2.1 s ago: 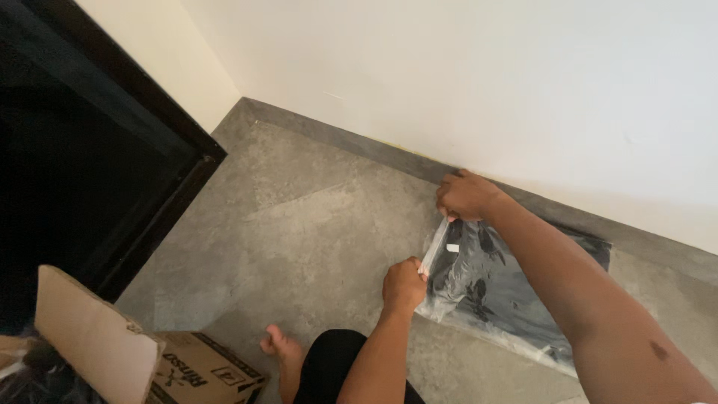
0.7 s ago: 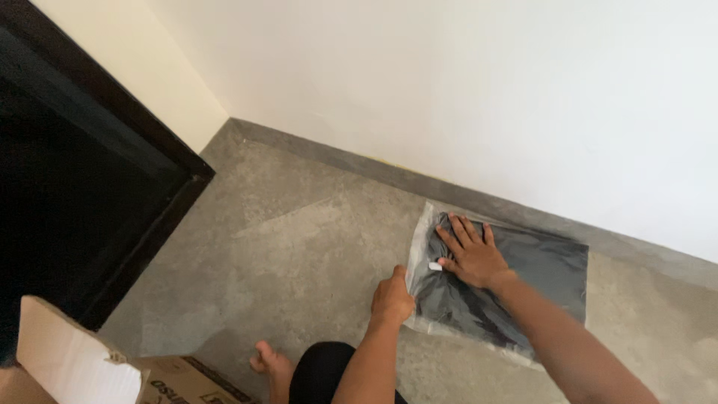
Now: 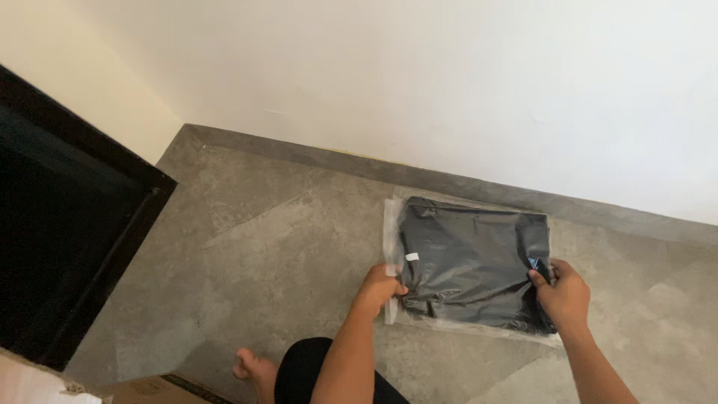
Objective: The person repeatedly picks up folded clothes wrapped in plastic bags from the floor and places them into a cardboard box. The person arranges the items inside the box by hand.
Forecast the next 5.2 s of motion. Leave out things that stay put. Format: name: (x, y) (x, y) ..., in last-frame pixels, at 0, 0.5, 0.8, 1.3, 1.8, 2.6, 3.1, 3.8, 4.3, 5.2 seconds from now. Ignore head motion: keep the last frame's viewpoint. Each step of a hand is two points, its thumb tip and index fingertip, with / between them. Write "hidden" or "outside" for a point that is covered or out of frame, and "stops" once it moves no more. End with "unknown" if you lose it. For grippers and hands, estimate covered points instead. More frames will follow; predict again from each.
black folded garment in clear plastic bag: (471, 267) (476, 276) (480, 278) (459, 248) (176, 378) outside outside outside outside outside
left hand: (404, 288)/(401, 269) (397, 270)/(394, 263) (397, 264)/(402, 247) (338, 239)/(345, 211) outside outside outside outside outside outside
right hand: (532, 272)/(547, 265) (536, 268)/(529, 268) (543, 273)/(539, 272) (534, 228)/(524, 200) (321, 272)/(301, 203) (27, 397)/outside outside outside (185, 403)/outside outside

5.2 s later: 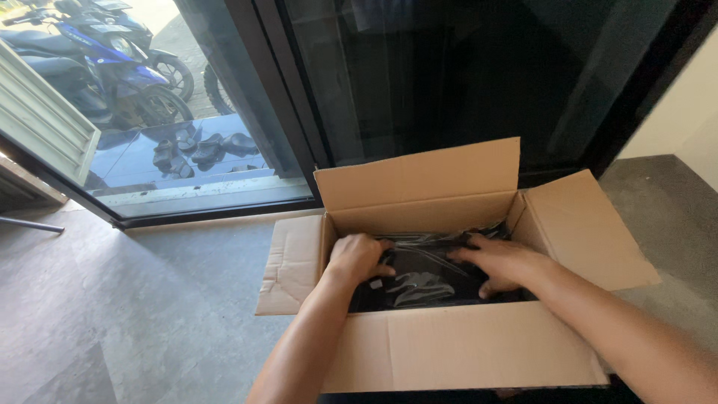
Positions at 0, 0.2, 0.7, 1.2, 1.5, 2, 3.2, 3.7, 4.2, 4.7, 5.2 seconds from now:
left hand: (395, 274)/(388, 248) (391, 256)/(389, 242) (401, 282)/(402, 257) (394, 272)/(404, 244) (413, 275)/(404, 248) (432, 275)/(424, 241) outside outside outside outside outside
right hand: (482, 295)/(452, 255) (495, 315)/(449, 265) (475, 293)/(450, 266) (482, 260)/(467, 241) (531, 292)/(513, 280) (529, 301)/(508, 295) outside outside outside outside outside

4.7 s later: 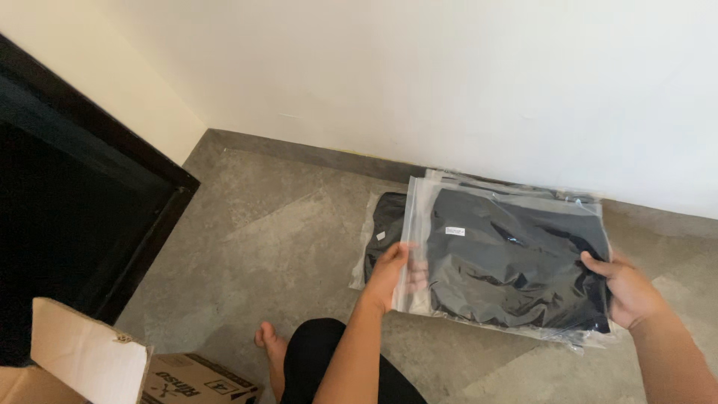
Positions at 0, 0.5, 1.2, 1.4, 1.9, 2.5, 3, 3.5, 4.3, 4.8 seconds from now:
black folded garment in clear plastic bag: (507, 258) (485, 276) (354, 254) (242, 314) outside outside outside outside outside outside
left hand: (405, 244)/(419, 247) (389, 264)/(390, 277) (193, 283)/(192, 295) (53, 390)/(53, 389) outside outside outside outside outside outside
right hand: (581, 253)/(574, 246) (554, 267)/(550, 259) (444, 217)/(438, 197) (345, 234)/(335, 210) (45, 384)/(8, 331) outside/(35, 371) outside outside outside outside

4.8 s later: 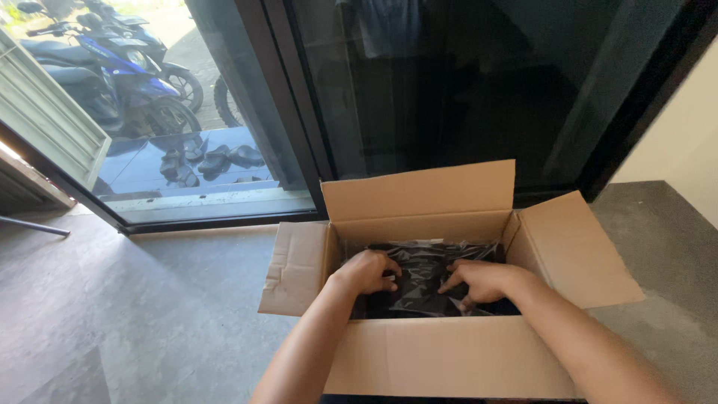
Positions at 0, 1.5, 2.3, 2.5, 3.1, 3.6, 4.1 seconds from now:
black folded garment in clear plastic bag: (424, 277) (670, 336) stops
left hand: (396, 286)/(398, 274) outside outside outside outside outside outside
right hand: (459, 310)/(439, 292) outside outside outside outside outside outside

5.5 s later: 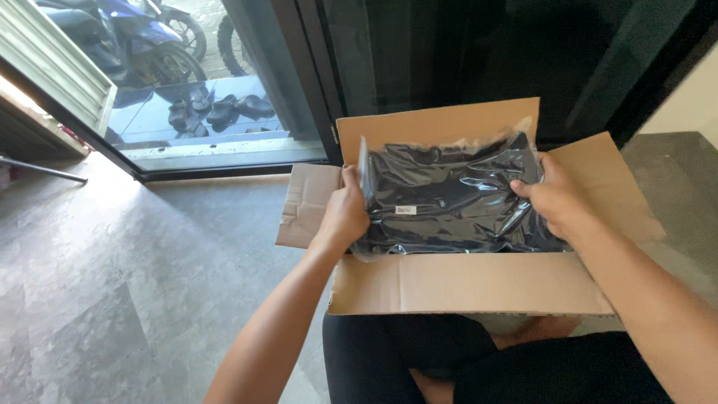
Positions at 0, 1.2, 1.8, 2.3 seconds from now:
black folded garment in clear plastic bag: (449, 200) (442, 213) (436, 220) (436, 226)
left hand: (366, 206)/(355, 174) (376, 253)/(384, 258) (379, 223)/(396, 201) (364, 249)/(386, 211)
right hand: (508, 185)/(523, 160) (492, 256)/(489, 256) (500, 273)/(467, 201) (494, 269)/(463, 206)

